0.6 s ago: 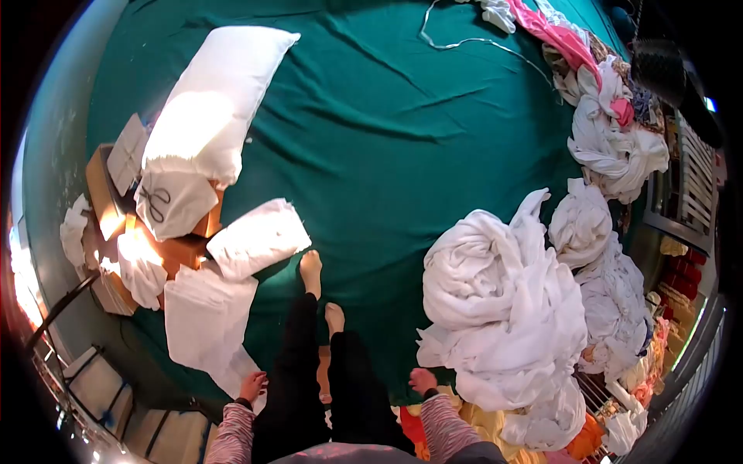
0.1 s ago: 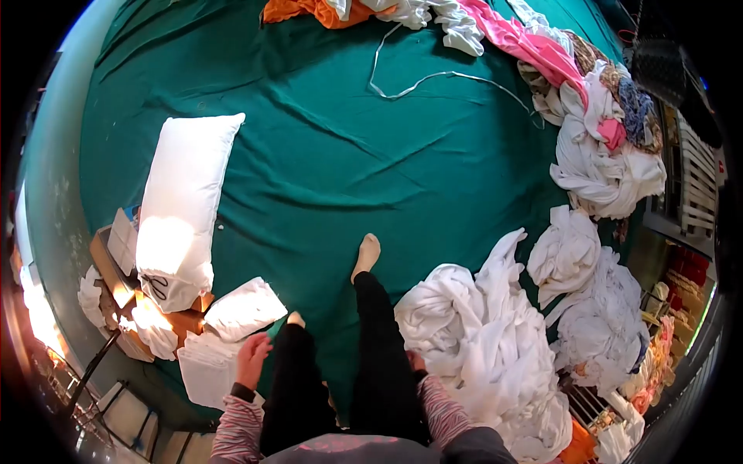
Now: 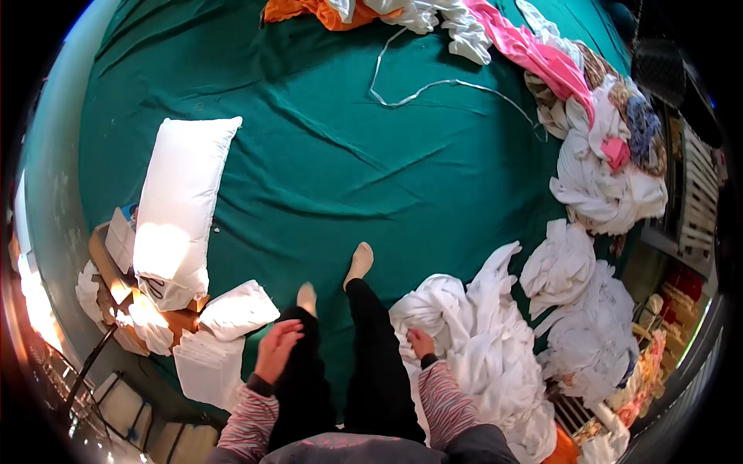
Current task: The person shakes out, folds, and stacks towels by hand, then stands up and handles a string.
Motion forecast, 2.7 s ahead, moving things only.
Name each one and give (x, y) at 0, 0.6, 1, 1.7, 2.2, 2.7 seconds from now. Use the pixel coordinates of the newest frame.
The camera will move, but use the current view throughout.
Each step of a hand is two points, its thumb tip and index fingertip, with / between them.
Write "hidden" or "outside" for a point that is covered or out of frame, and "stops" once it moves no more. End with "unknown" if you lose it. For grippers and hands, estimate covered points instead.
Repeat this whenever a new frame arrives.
long white string: (432, 84) (432, 84) (419, 126) (392, 43) (440, 35) (427, 133)
left hand: (294, 334)/(298, 323) (372, 189)/(378, 189) (400, 180)/(407, 183) (263, 8)/(269, 8) (441, 81)/(435, 81) (416, 261)/(432, 259)
right hand: (409, 334)/(410, 330) (389, 136)/(393, 118) (394, 139)/(399, 139) (533, 224)/(538, 226) (433, 57)/(444, 66) (369, 98)/(382, 115)

